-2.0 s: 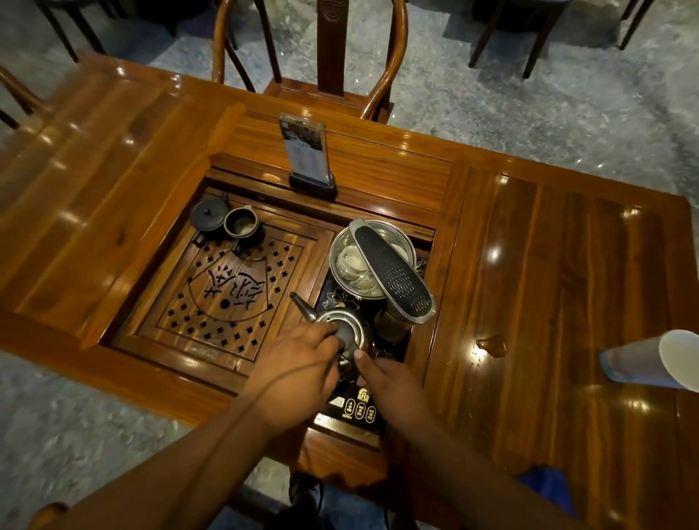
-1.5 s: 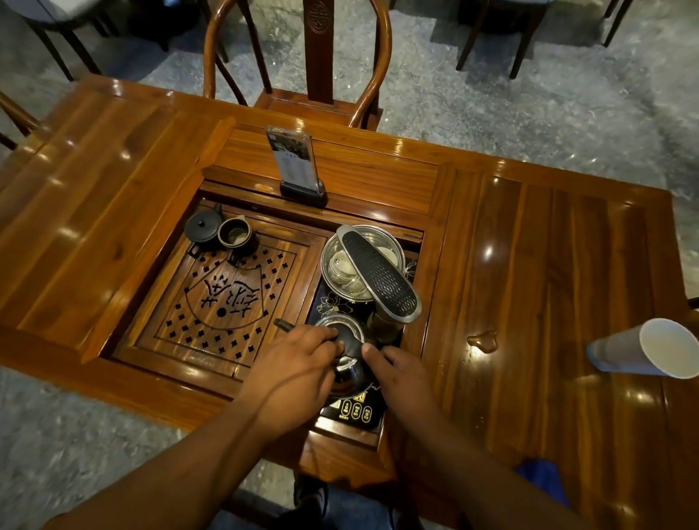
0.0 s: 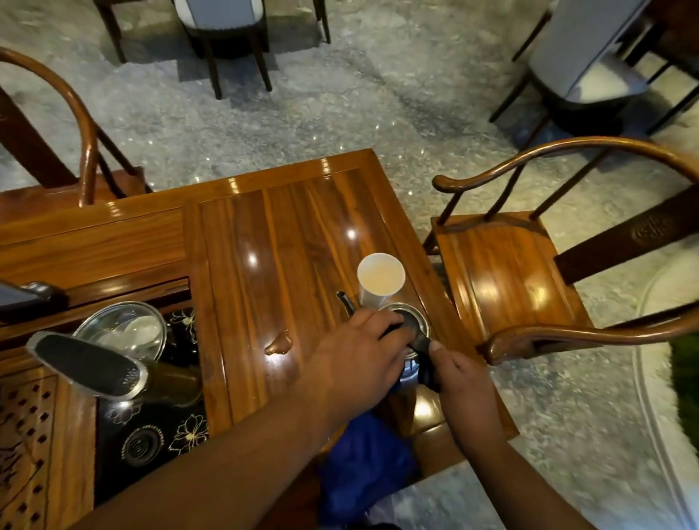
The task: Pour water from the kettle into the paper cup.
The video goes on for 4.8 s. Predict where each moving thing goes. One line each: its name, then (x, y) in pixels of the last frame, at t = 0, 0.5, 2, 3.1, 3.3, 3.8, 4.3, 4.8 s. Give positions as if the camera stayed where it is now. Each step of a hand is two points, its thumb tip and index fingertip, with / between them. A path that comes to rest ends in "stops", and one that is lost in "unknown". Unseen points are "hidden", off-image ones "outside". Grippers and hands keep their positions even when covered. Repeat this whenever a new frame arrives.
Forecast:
steel kettle with black handle: (404, 344) (457, 308) (469, 260) (463, 251) stops
left hand: (404, 347)/(410, 327) (448, 313)/(459, 273) (439, 307)/(431, 239) (438, 306)/(420, 237) stops
right hand: (431, 340)/(421, 375) (482, 284)/(481, 328) (439, 225)/(476, 245) (425, 220)/(468, 233) (423, 218)/(466, 232) (422, 219)/(468, 230) (417, 220)/(471, 231) (414, 219)/(472, 228)

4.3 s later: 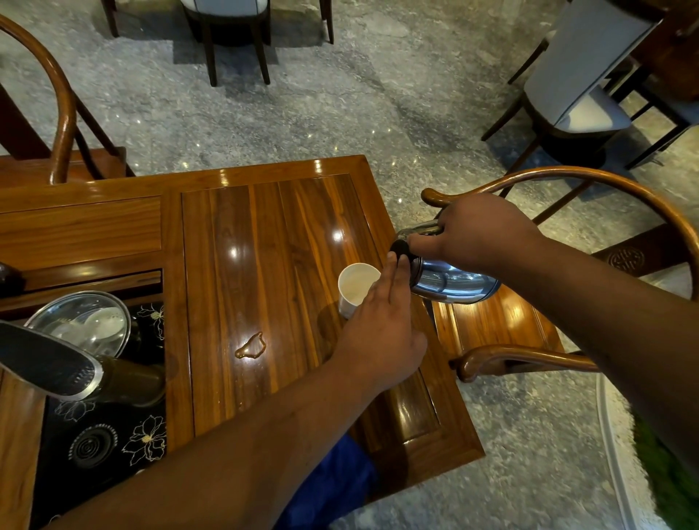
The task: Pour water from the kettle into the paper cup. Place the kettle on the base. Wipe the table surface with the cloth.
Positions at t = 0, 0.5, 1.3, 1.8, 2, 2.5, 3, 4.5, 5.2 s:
steel kettle with black handle: (446, 268) (445, 266) (440, 312) (359, 368) (295, 394) (131, 463) (50, 461) (62, 451) (52, 456)
left hand: (419, 326)/(403, 254) (420, 328)/(402, 254) (424, 310)/(424, 268) (349, 364)/(348, 347) (281, 398)/(276, 383) (101, 466)/(96, 463) (7, 483)/(6, 475) (33, 484)/(25, 478) (126, 462)/(119, 466)
right hand: (402, 236)/(455, 252) (399, 235)/(456, 250) (446, 271)/(461, 300) (374, 351)/(378, 382) (303, 382)/(317, 415) (108, 456)/(165, 472) (52, 457)/(58, 486) (63, 457)/(76, 490) (169, 457)/(184, 450)

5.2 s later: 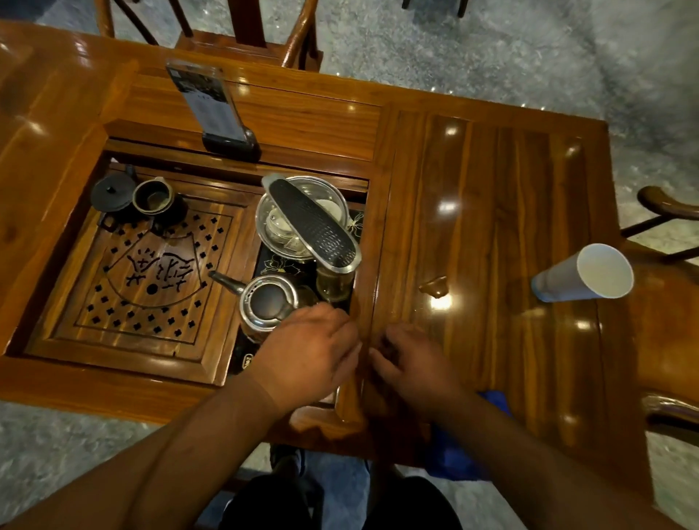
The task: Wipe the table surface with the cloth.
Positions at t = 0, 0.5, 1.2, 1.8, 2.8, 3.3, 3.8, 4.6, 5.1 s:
blue cloth: (464, 443) (462, 433) (477, 435) (522, 339) (444, 254) (422, 267) (453, 292) (452, 349) (412, 331)
left hand: (361, 343)/(349, 343) (405, 369)/(397, 362) (394, 362)/(386, 344) (378, 358)/(375, 345) (375, 359)/(379, 352) (373, 360)/(380, 352) (376, 354)/(378, 351) (371, 357)/(374, 342) (370, 358)/(367, 355)
right hand: (375, 355)/(382, 354) (463, 452)/(474, 440) (489, 422)/(501, 435) (571, 283)/(563, 294) (413, 256)/(414, 233) (400, 284)/(391, 261) (439, 308)/(425, 281) (450, 377)/(427, 345) (399, 364)/(380, 334)

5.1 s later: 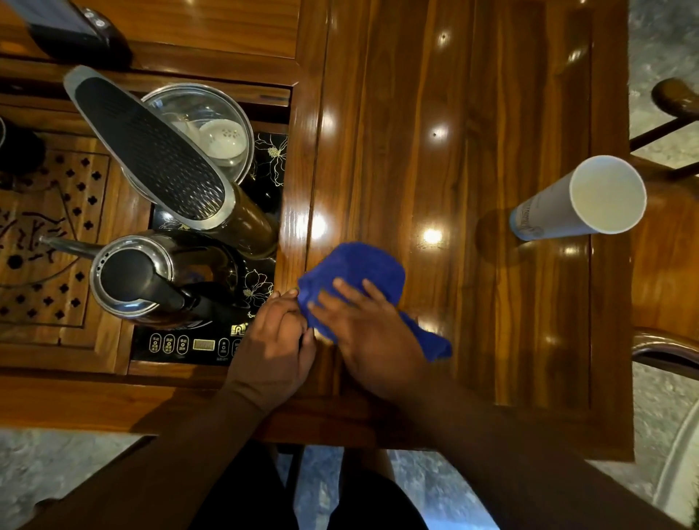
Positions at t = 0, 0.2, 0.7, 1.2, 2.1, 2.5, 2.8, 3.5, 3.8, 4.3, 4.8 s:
blue cloth: (358, 290) (393, 341) (408, 243) (434, 254) (412, 323) (411, 306) (420, 233) (360, 213) (372, 179) (403, 173) (412, 189)
left hand: (304, 328)/(300, 325) (305, 328)/(300, 325) (303, 330)/(302, 323) (306, 332)/(304, 322) (320, 343)/(320, 323) (397, 309)/(371, 284) (400, 214)/(392, 223) outside/(342, 41) outside/(287, 38) outside/(306, 6) (279, 138)/outside
right hand: (339, 333)/(315, 297) (388, 394)/(355, 361) (376, 288)/(359, 249) (420, 292)/(399, 254) (408, 352)/(383, 324) (466, 254)/(441, 232) (512, 172)/(466, 158) (403, 261)/(400, 262) (465, 203)/(442, 229) (615, 104)/(519, 121) (656, 91)/(502, 153)

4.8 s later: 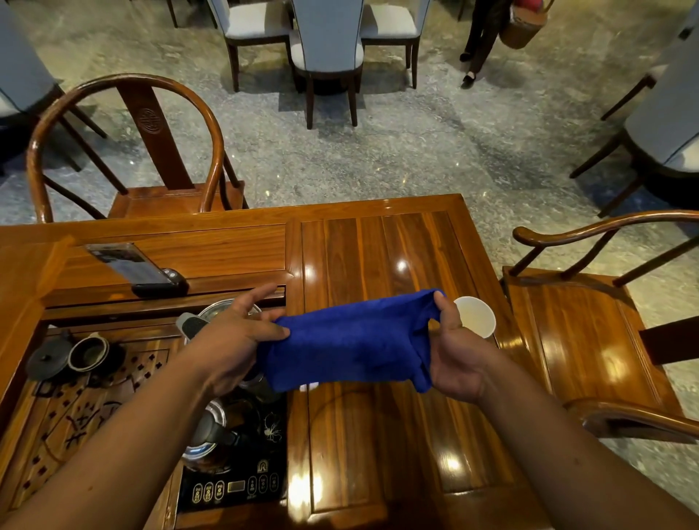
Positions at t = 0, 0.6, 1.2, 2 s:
blue cloth: (352, 344) (351, 338) (357, 354) (365, 350)
left hand: (291, 338)/(285, 284) (276, 319)/(293, 312) (319, 313)/(300, 336) (353, 370)/(361, 342)
right hand: (433, 290)/(395, 315) (421, 334)/(398, 310) (396, 306)/(391, 328) (377, 338)/(366, 322)

